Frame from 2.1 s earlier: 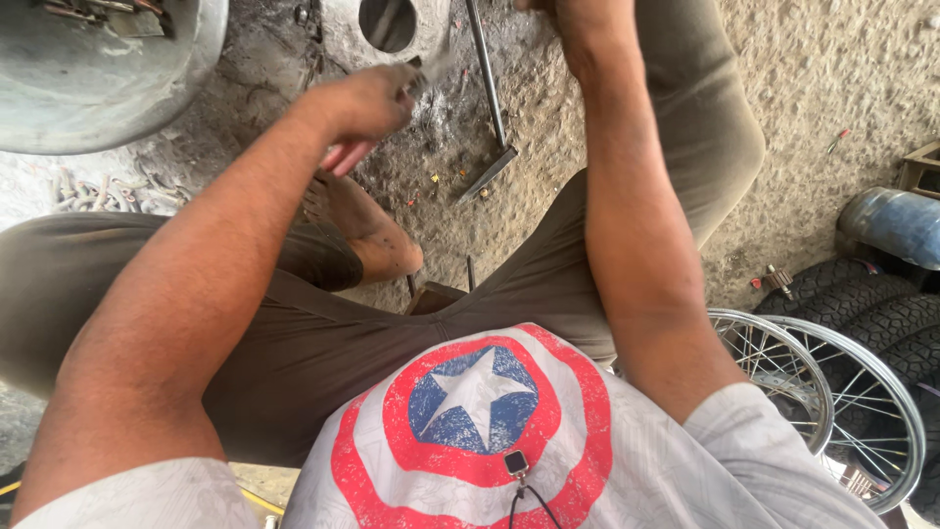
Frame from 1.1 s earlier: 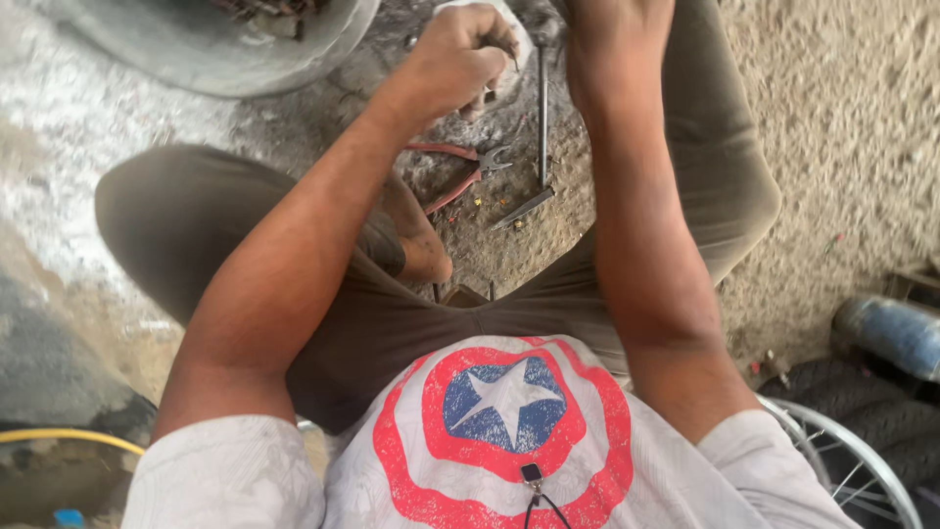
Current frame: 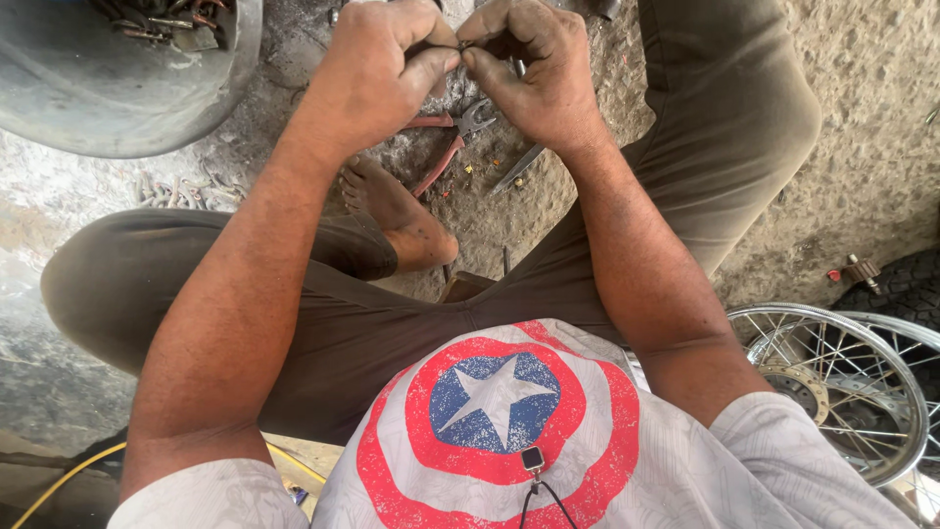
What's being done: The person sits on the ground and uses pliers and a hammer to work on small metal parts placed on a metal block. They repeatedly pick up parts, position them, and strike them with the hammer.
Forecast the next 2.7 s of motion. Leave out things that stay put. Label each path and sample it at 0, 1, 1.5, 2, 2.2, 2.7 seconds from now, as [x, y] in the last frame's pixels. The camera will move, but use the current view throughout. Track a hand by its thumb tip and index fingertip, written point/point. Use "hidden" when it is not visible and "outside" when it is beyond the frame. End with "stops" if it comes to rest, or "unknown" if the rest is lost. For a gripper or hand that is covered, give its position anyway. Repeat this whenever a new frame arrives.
thin metal pin: [461, 47] [459, 30] [458, 21] [466, 16] [463, 22] [458, 34]
left hand: [453, 54]/[448, 55] [447, 52]/[443, 60] [444, 34]/[429, 42] [445, 32]/[433, 38] [450, 26]/[442, 51] [458, 41]/[438, 62]
right hand: [467, 49]/[470, 40] [490, 34]/[481, 33] [477, 29]/[471, 18] [480, 20]/[476, 15] [480, 25]/[476, 21] [474, 35]/[471, 29]

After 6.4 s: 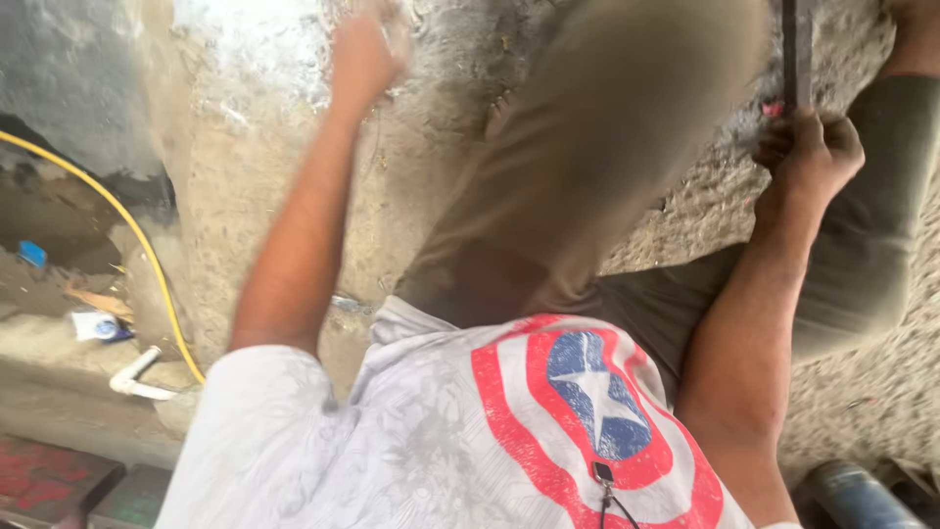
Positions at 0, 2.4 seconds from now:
right hand: [804, 102]/[798, 120] [607, 143]/[612, 141]

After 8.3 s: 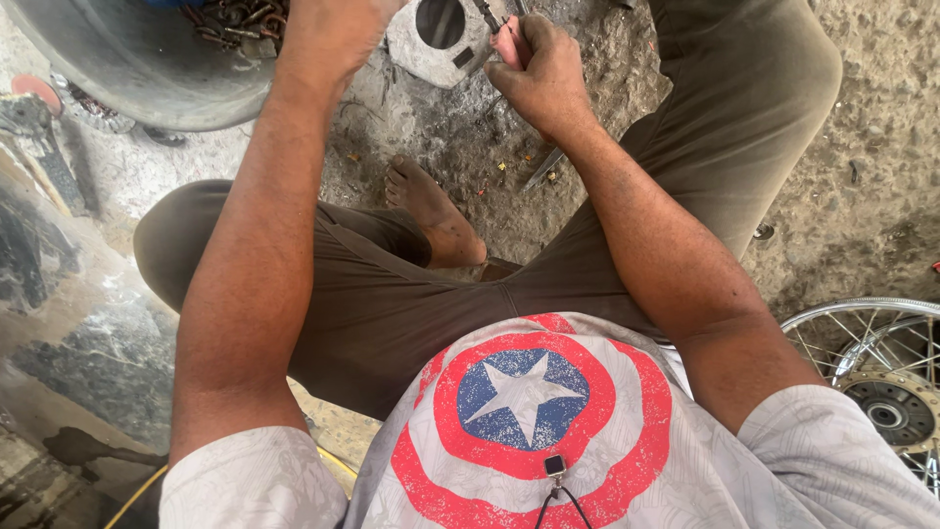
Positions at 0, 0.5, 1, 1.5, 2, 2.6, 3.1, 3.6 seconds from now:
red-handled pliers: [505, 32] [502, 41] [490, 101] [500, 151] stops
small dark metal strip: hidden hidden hidden [456, 40] [452, 40] [448, 40] [438, 9] [454, 52]
right hand: [498, 69]/[512, 48] [501, 74]/[512, 56] [492, 117]/[497, 103] [469, 37]/[473, 25] outside [451, 24]/[452, 17] [445, 30]/[445, 20] [455, 23]/[453, 26]

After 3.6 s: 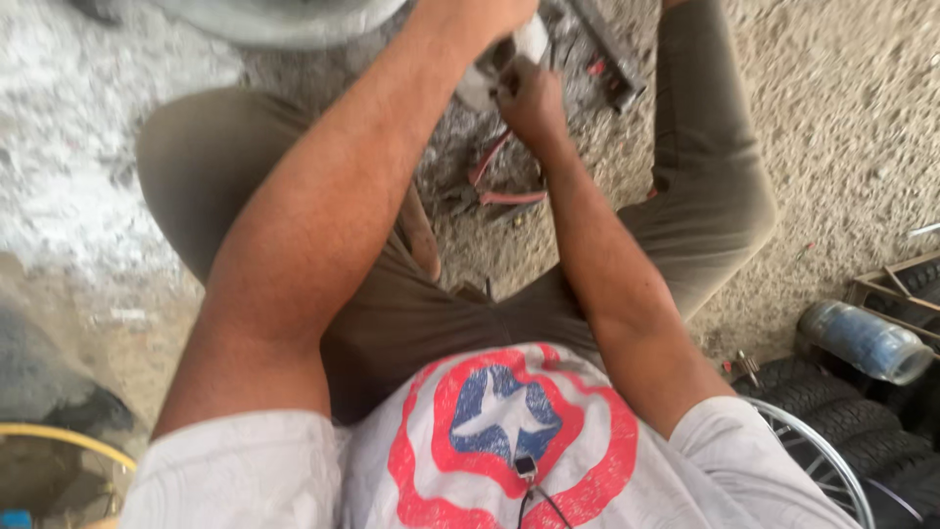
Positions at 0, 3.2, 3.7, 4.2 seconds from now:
small dark metal strip: [496, 88] hidden [493, 85] [511, 40]
right hand: [508, 65]/[507, 67] [516, 63]/[520, 61] [494, 83]/[498, 76] [517, 47]/[528, 41]

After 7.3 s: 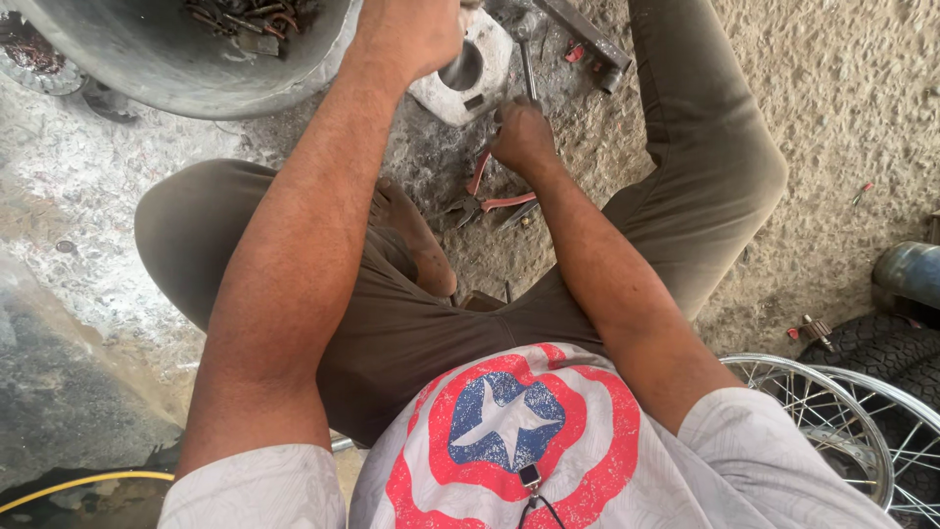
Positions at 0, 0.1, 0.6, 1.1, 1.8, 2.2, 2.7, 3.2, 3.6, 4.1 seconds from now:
small dark metal strip: hidden hidden hidden hidden [477, 99] [495, 64] hidden hidden hidden hidden
right hand: [492, 142]/[497, 120] [488, 160]/[492, 128] [483, 187]/[494, 157] [491, 84]/[500, 84] [485, 77]/[485, 76] [495, 52]/[499, 40] [544, 113]/[547, 105] [531, 109]/[534, 103] [528, 118]/[531, 113] [526, 124]/[531, 119]

